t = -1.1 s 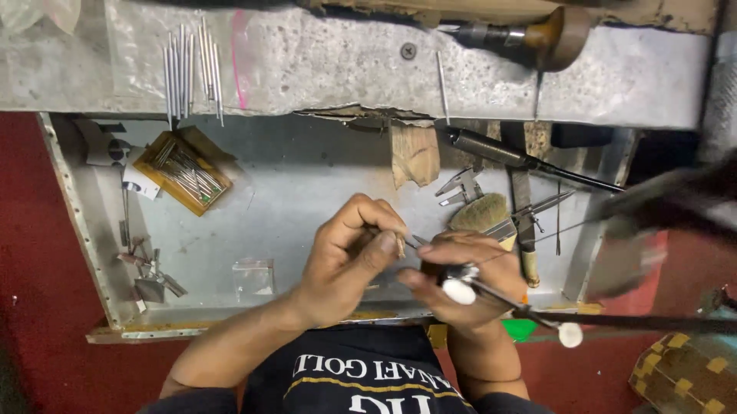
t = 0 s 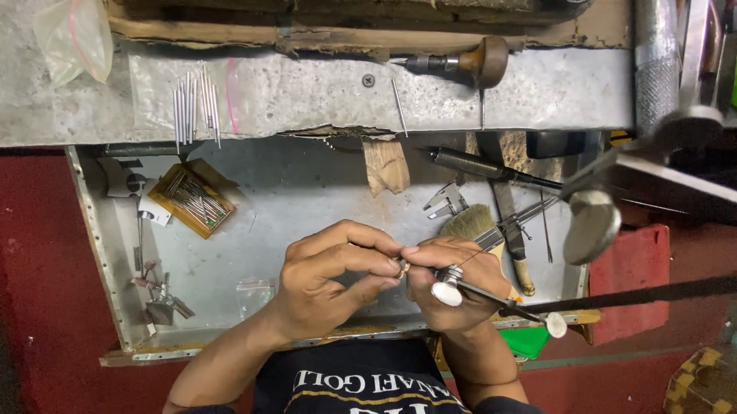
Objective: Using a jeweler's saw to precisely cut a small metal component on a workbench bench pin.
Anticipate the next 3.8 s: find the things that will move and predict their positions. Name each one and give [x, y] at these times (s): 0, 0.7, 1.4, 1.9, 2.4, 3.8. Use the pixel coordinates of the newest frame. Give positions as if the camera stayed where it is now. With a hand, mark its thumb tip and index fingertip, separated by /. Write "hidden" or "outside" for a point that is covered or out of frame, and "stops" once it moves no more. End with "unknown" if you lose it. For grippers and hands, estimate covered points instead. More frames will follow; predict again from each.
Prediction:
jeweler's saw: [558, 306] [558, 293] [554, 290] [547, 283] [545, 280] [526, 352]
small metal ring: [402, 268] [401, 264] [399, 262] [395, 256] [395, 254] [342, 217]
left hand: [397, 275]/[399, 266] [394, 271]/[395, 265] [394, 271]/[396, 264] [389, 265]/[392, 257] [387, 262]/[391, 250] [334, 214]/[339, 207]
right hand: [405, 262]/[408, 254] [405, 261]/[408, 250] [407, 261]/[407, 249] [395, 260]/[400, 241] [397, 257]/[402, 241] [466, 296]/[466, 266]

